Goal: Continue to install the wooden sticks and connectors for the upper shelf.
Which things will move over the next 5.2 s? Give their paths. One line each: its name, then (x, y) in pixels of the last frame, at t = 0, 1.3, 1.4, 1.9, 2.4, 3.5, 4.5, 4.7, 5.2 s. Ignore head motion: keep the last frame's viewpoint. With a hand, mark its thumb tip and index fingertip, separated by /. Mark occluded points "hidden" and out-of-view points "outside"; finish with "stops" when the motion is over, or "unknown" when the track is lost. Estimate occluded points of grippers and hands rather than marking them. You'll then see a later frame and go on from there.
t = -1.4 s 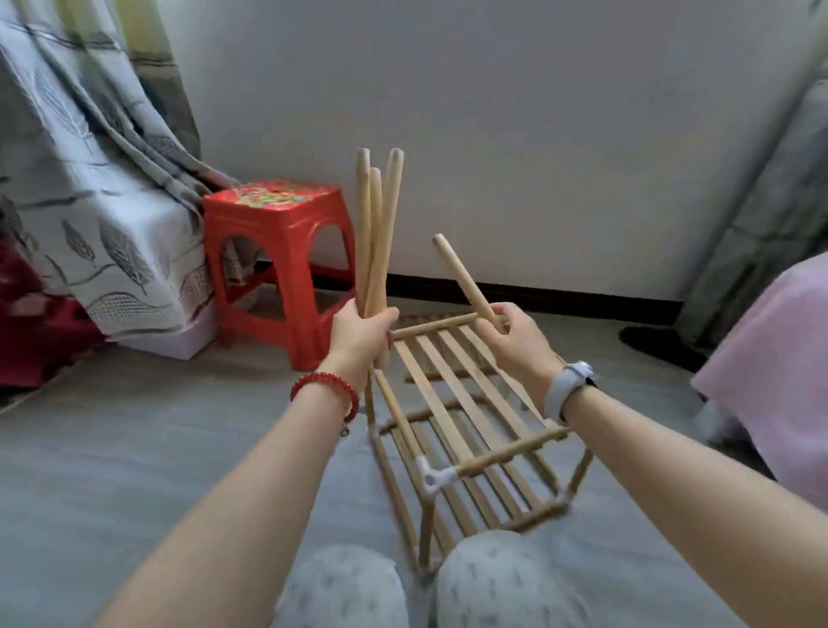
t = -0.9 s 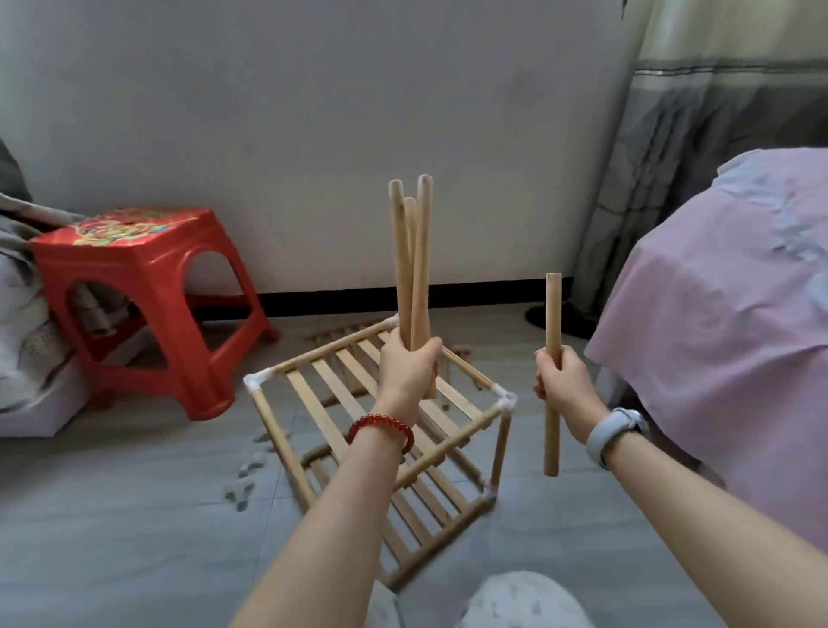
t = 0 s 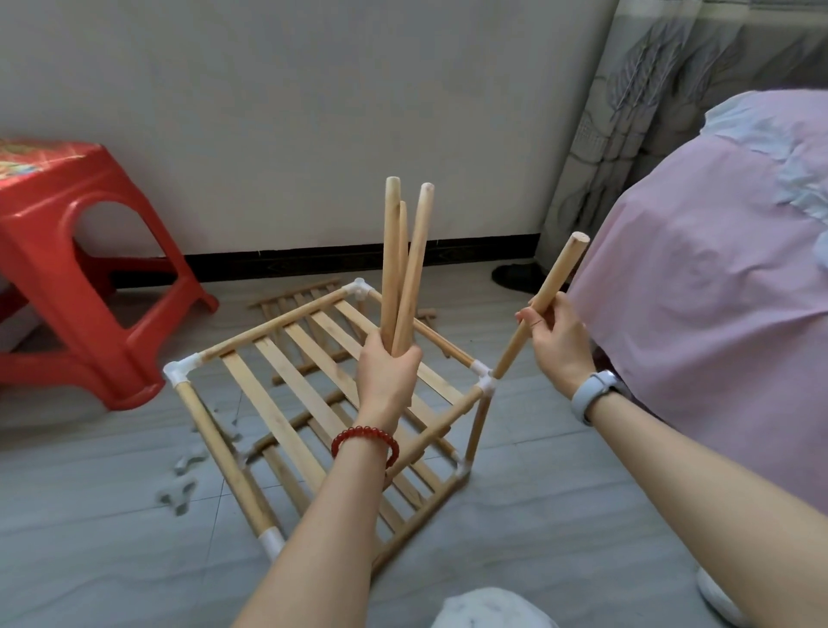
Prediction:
wooden slatted shelf frame: (330, 408) (333, 404) (334, 399) (346, 417) (372, 396) (387, 382) (391, 382) (397, 383) (439, 401)
wooden stick: (541, 306) (517, 303) (516, 301) (481, 229) stops
wooden stick: (414, 269) (429, 335) (410, 324) (287, 332) (336, 326) (574, 364) (580, 378) (599, 378) (652, 310)
wooden stick: (402, 259) (423, 320) (406, 307) (269, 329) (327, 316) (485, 355) (495, 385) (493, 381) (457, 360)
wooden stick: (391, 265) (411, 331) (393, 322) (281, 321) (333, 321) (476, 338) (481, 363) (475, 358) (443, 336)
left hand: (413, 340)/(403, 332) (412, 402)/(401, 391) (400, 392)/(392, 386) (289, 400)/(283, 393) (333, 395)/(329, 386) (443, 401)/(437, 387) (445, 414)/(435, 408) (447, 418)/(436, 412) (422, 396)/(408, 391)
right hand: (525, 307)/(528, 308) (507, 307)/(504, 306) (504, 307)/(502, 308) (396, 431)/(445, 397) (464, 358)/(463, 337) (567, 331)/(569, 355) (551, 358)/(553, 388) (552, 365)/(557, 389) (586, 353)/(622, 354)

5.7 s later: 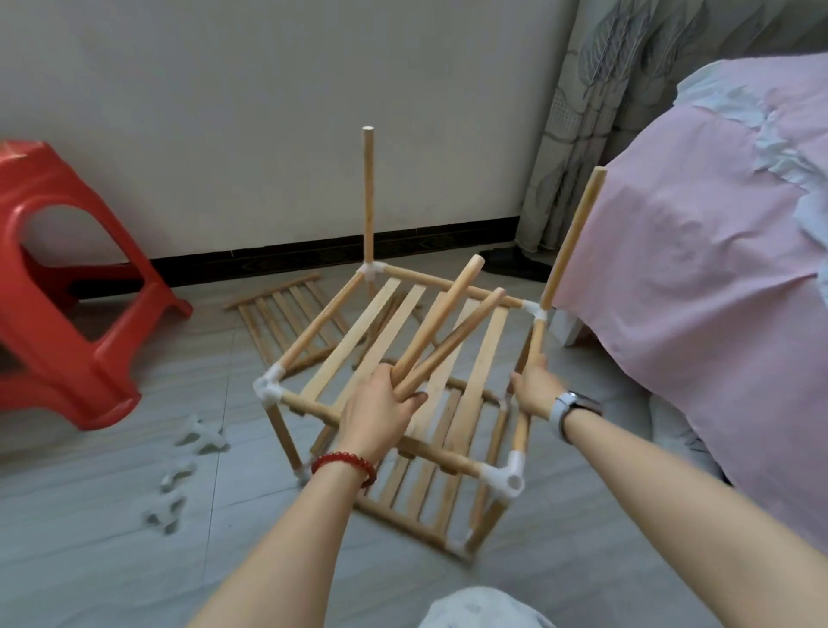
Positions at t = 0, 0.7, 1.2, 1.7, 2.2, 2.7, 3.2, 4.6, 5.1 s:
wooden slatted shelf frame: (414, 388) (412, 379) (415, 380) (433, 366) (440, 367) (425, 377) (423, 368) (439, 346) (438, 344)
wooden stick: (449, 343) (623, 335) (625, 371) (648, 342) (624, 266) (622, 272) stops
wooden stick: (436, 320) (514, 352) (524, 393) (562, 358) (456, 296) (448, 349) (484, 360) (609, 344) (613, 351)
left hand: (423, 386)/(405, 382) (469, 396)/(460, 405) (472, 422)/(462, 423) (500, 404)/(501, 414) (435, 349)/(438, 364) (371, 413)/(387, 396) (402, 458)/(398, 431) (524, 416)/(521, 411) (479, 417)/(479, 394)
right hand: (520, 372)/(556, 357) (610, 303)/(603, 316) (580, 345)/(589, 381) (606, 331)/(612, 357) (586, 313)/(602, 314) (443, 319)/(436, 318) (482, 333)/(479, 334) (558, 341)/(571, 372) (558, 343)/(558, 368)

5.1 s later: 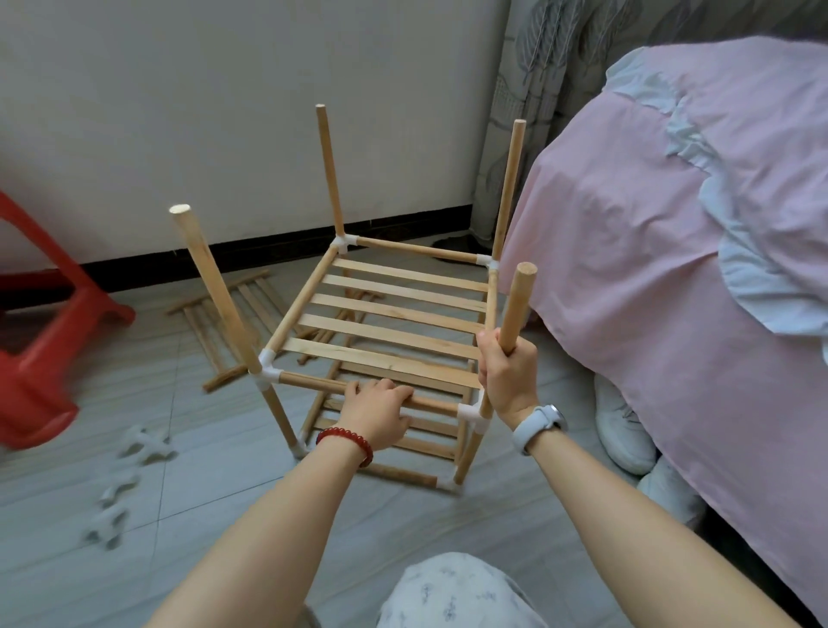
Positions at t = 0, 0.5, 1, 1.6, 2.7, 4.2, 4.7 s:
wooden slatted shelf frame: (386, 337) (374, 347) (265, 373) (240, 370) stops
wooden stick: (507, 339) (526, 328) (401, 326) (394, 330) stops
white plastic connector: (147, 445) (147, 445) (147, 445) (147, 445) (128, 465) (268, 351) (288, 355)
white plastic connector: (107, 528) (107, 528) (107, 528) (107, 528) hidden (169, 378) (255, 361)
left hand: (413, 408)/(415, 385) (391, 406)/(387, 398) (278, 429)/(279, 411) outside (113, 498)/(112, 471) (204, 405)/(191, 377) (263, 363)/(258, 341)
right hand: (480, 331)/(478, 356) (499, 332)/(497, 349) (389, 329)/(387, 349) (3, 530)/(37, 535) (158, 460)/(144, 451) (275, 350)/(263, 326) (309, 375)/(277, 350)

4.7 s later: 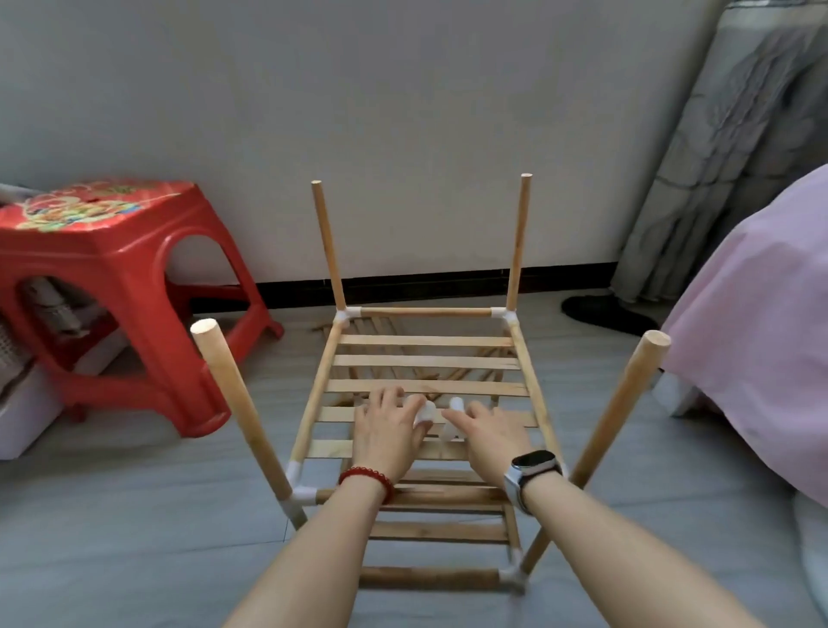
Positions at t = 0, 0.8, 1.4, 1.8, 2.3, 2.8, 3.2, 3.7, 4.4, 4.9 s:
wooden stick: (616, 412) (616, 412) (611, 428) (609, 429) (609, 431) (606, 435) stops
white plastic connector: (454, 412) (738, 304) (714, 322) (732, 301) (692, 305) (677, 330) (640, 316) (647, 319) hidden hidden
white plastic connector: (426, 413) (409, 431) stops
left hand: (429, 414)/(423, 389) (613, 393)/(608, 346) (634, 382)/(652, 367) (633, 381)/(648, 363) (631, 380)/(646, 365) (630, 382)/(648, 365) (628, 379)/(642, 361) (575, 411)/(563, 373) outside outside
right hand: (471, 436)/(440, 403) (708, 289)/(697, 272) (722, 314)/(673, 274) (698, 283)/(704, 275) (684, 313)/(685, 286) (671, 294)/(669, 312) (642, 291)/(607, 282) (663, 292)/(629, 291) outside outside

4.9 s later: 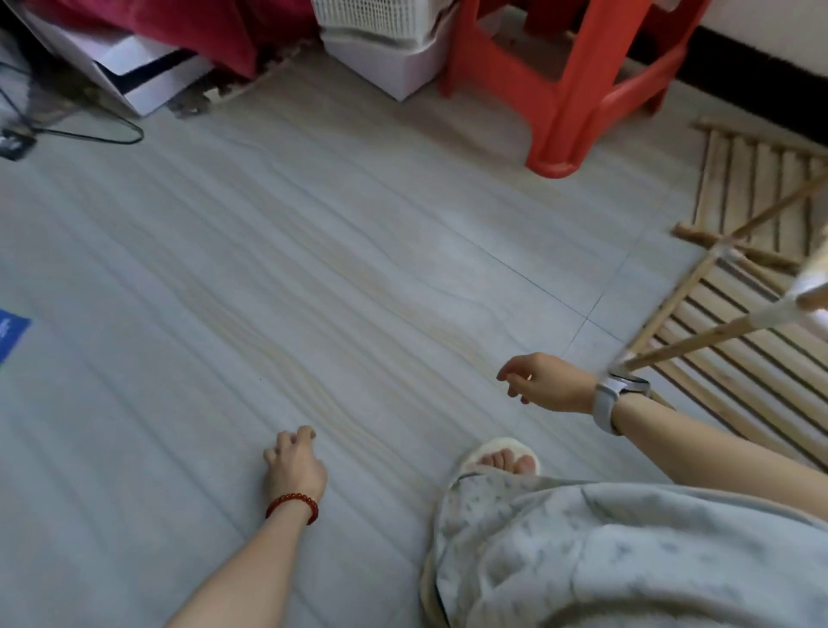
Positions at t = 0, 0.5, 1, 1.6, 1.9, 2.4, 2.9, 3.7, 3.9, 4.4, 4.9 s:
white plastic connector: hidden (624, 219) hidden hidden outside hidden hidden hidden hidden outside outside
left hand: (304, 457)/(308, 433) (633, 180)/(643, 182) unknown
right hand: (508, 372)/(495, 377) (681, 248)/(645, 226) unknown

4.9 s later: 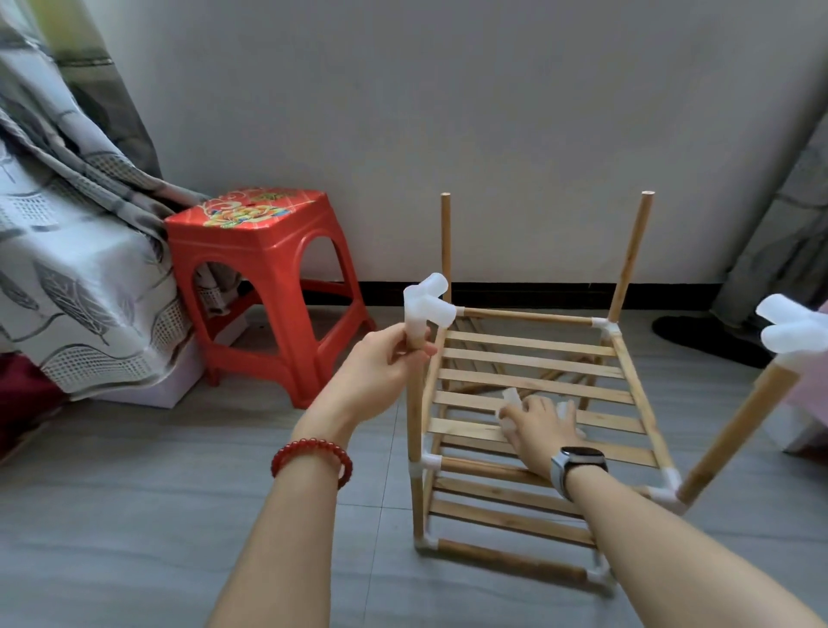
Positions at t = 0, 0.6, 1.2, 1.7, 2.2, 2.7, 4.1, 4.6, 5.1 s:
wooden slatted shelf frame: (537, 414) (602, 447) (637, 433) (644, 429) (642, 425) (635, 425) (698, 459) (675, 474) (675, 474)
wooden stick: (415, 395) (605, 440) (701, 447) (703, 442) (697, 451) (730, 450) outside stops
wooden stick: (446, 249) (446, 249) (446, 249) (446, 249) (446, 249) (446, 249) (616, 403) (625, 431) (611, 425)
white plastic connector: (512, 403) (641, 435) (693, 453) (696, 446) (694, 450) (746, 450) (739, 387) (708, 325) (661, 304)
white plastic connector: (427, 306) (619, 318) (707, 327) (720, 323) (703, 333) outside stops
left hand: (422, 347)/(438, 336) (606, 373)/(611, 375) (699, 392)/(715, 394) (712, 390)/(727, 384) (704, 403)/(712, 396) (638, 413)/(633, 384) (582, 385)/(592, 390) (622, 357)/(639, 344) (620, 350)/(616, 311)
right hand: (506, 425)/(498, 408) (608, 446)/(595, 430) (643, 457)/(642, 453) (643, 451)/(641, 442) (641, 463)/(646, 451) (687, 463)/(687, 448) (691, 402)/(697, 378) (679, 313)/(666, 339) (650, 296)/(623, 337)

